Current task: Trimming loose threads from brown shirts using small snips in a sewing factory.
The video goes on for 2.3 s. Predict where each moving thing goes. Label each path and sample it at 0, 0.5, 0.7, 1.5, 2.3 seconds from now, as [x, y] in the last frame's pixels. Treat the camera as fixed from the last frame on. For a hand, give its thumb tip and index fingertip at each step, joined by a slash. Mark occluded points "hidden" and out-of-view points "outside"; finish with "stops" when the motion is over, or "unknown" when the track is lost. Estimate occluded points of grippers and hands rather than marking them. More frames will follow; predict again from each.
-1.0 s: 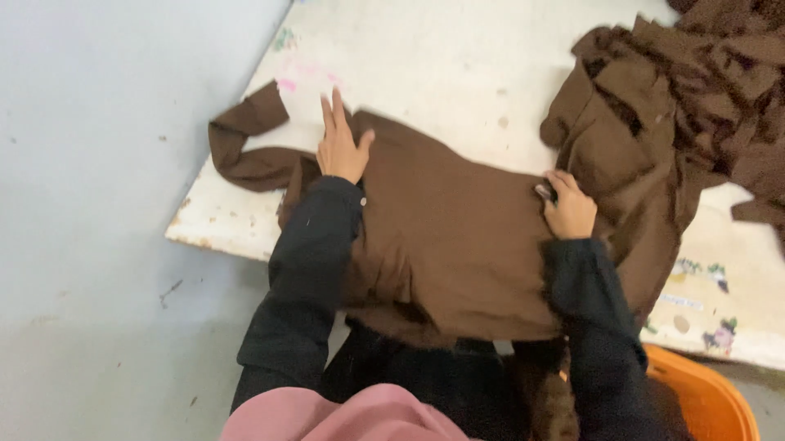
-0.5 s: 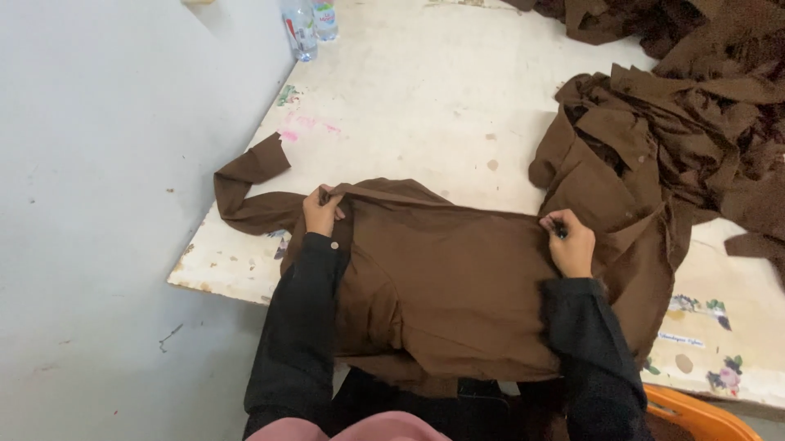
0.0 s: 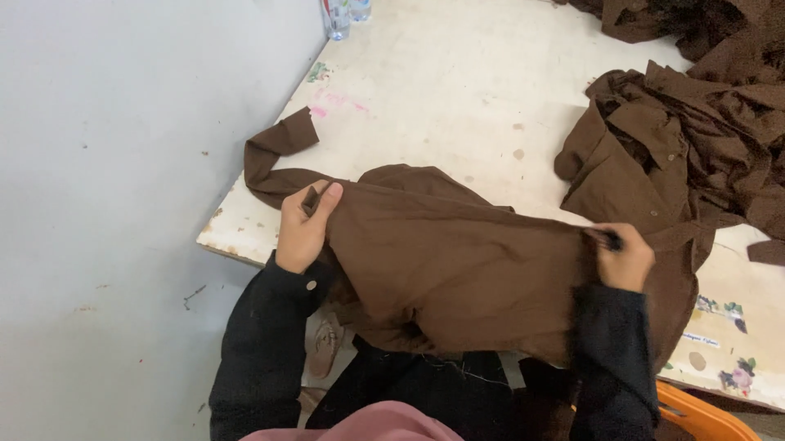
brown long-sleeved shirt: [448, 269] [460, 269] [463, 274] [486, 193] [495, 225]
small black thread snips: [608, 239] [682, 327] [713, 346] outside [729, 375]
left hand: [336, 184]/[324, 212] [355, 258]/[351, 241] [340, 244]/[361, 238] [316, 191]/[328, 195] [344, 237]/[334, 242]
right hand: [596, 233]/[599, 229] [646, 324]/[666, 309] [683, 349]/[691, 338] [763, 351]/[752, 332] [723, 347]/[732, 334]

